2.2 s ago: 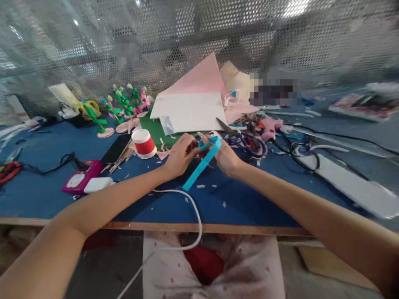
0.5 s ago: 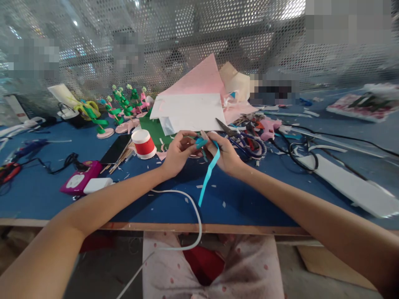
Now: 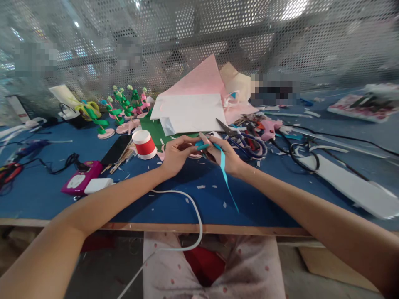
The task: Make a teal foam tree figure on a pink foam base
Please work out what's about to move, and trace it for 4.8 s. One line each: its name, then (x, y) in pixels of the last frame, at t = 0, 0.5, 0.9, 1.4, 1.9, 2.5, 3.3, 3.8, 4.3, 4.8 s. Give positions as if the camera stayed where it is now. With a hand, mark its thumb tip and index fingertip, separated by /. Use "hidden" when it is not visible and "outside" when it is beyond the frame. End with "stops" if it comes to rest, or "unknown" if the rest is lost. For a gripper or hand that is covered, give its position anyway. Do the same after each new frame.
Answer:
teal foam strip: (223, 162) (224, 163) (224, 159) (222, 161) (211, 137) (230, 137) (240, 150) (235, 147) (228, 145) (239, 150)
left hand: (202, 147)/(200, 141) (201, 148)/(202, 139) (201, 147)/(208, 139) (199, 145)/(205, 138) (202, 146)/(204, 139) (203, 150)/(205, 141) (199, 144)/(199, 136) (196, 142)/(196, 135) (196, 140)/(195, 134) (200, 143)/(203, 148)
right hand: (201, 138)/(206, 151) (203, 139)/(201, 149) (204, 137)/(203, 147) (204, 141)/(200, 147) (198, 138)/(204, 144) (201, 136)/(208, 147) (204, 135)/(206, 147) (203, 137)/(205, 149) (200, 138)/(199, 146) (200, 140)/(202, 147)

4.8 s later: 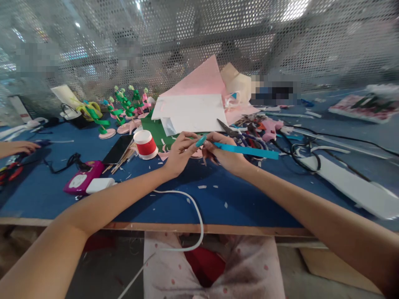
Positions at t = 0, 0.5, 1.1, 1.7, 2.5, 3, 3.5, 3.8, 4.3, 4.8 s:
teal foam strip: (240, 150) (238, 152) (231, 145) (232, 143) (231, 152) (228, 155) (229, 148) (228, 149) (227, 152) (225, 155)
left hand: (202, 144)/(204, 149) (202, 145)/(206, 146) (199, 145)/(203, 140) (198, 142)/(192, 146) (198, 142)/(192, 151) (198, 141)/(196, 151) (202, 152)/(197, 149) (201, 150)/(196, 143) (196, 143)/(197, 140) (196, 140)/(190, 152)
right hand: (201, 141)/(203, 147) (200, 142)/(203, 148) (203, 139)/(201, 149) (200, 141)/(204, 149) (198, 143)/(199, 148) (198, 144)/(208, 152) (200, 145)/(204, 155) (201, 137)/(204, 149) (199, 141)/(202, 154) (199, 142)/(202, 154)

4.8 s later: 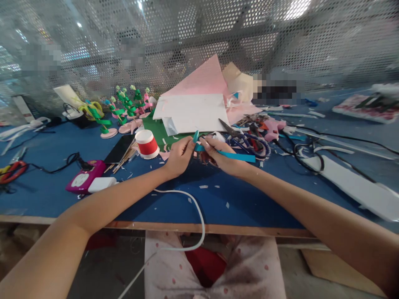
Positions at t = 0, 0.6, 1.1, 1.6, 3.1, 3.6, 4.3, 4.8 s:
teal foam strip: (227, 154) (225, 155) (226, 154) (228, 153) (233, 151) (231, 147) (230, 150) (233, 150)
left hand: (197, 140)/(192, 151) (192, 138)/(192, 151) (191, 139)/(195, 146) (201, 150)/(198, 143) (203, 152)/(210, 141) (202, 144)/(209, 139) (201, 148)/(207, 141) (209, 162)/(222, 151)

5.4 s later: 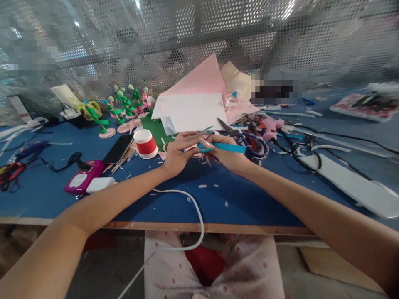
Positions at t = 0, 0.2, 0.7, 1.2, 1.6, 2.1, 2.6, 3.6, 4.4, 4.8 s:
teal foam strip: (223, 147) (222, 148) (226, 147) (223, 146) (216, 145) (218, 145) (215, 144) (197, 142) (202, 140) (202, 144)
left hand: (202, 150)/(207, 141) (202, 149)/(208, 139) (207, 156)/(216, 151) (207, 156)/(210, 148) (203, 151)/(205, 139) (204, 151)/(209, 138) (205, 155)/(213, 141) (199, 145)/(198, 134) (202, 146)/(204, 135) (201, 148)/(204, 139)
right hand: (200, 142)/(207, 152) (204, 142)/(207, 152) (199, 148)/(204, 148) (197, 152)/(208, 152) (205, 136)/(202, 148) (203, 139)/(206, 149) (198, 146)/(204, 149) (198, 136)/(194, 145) (206, 134)/(204, 145) (201, 139)/(202, 148)

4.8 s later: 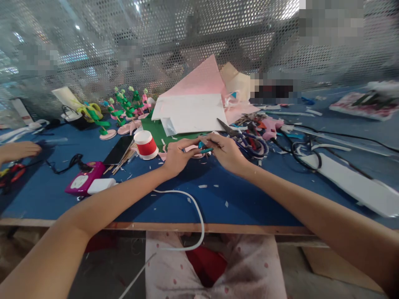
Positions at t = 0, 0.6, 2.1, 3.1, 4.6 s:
left hand: (201, 149)/(204, 140) (197, 144)/(200, 136) (202, 149)/(205, 134) (193, 136)/(190, 126) (199, 144)/(207, 135)

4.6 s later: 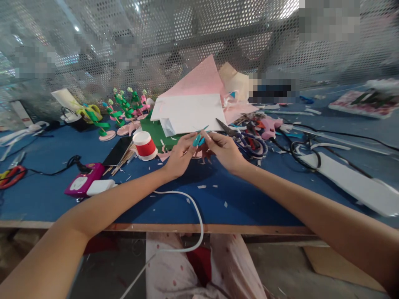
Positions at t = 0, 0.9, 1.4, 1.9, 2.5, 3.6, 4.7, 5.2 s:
teal foam strip: (200, 141) (200, 147) (201, 148) (200, 147) (200, 147) (198, 146) (201, 147) (201, 150)
left hand: (198, 144)/(206, 135) (202, 152)/(199, 124) (204, 153)/(213, 141) (201, 153)/(192, 125) (204, 151)/(200, 148) (189, 138)/(203, 153) (204, 147)/(199, 157) (206, 149)/(199, 158)
right hand: (203, 135)/(201, 147) (199, 144)/(206, 147) (196, 149)/(198, 145) (200, 143)/(206, 147) (197, 151)/(205, 149) (195, 149)/(205, 153) (198, 149)/(204, 150) (205, 138)/(210, 152)

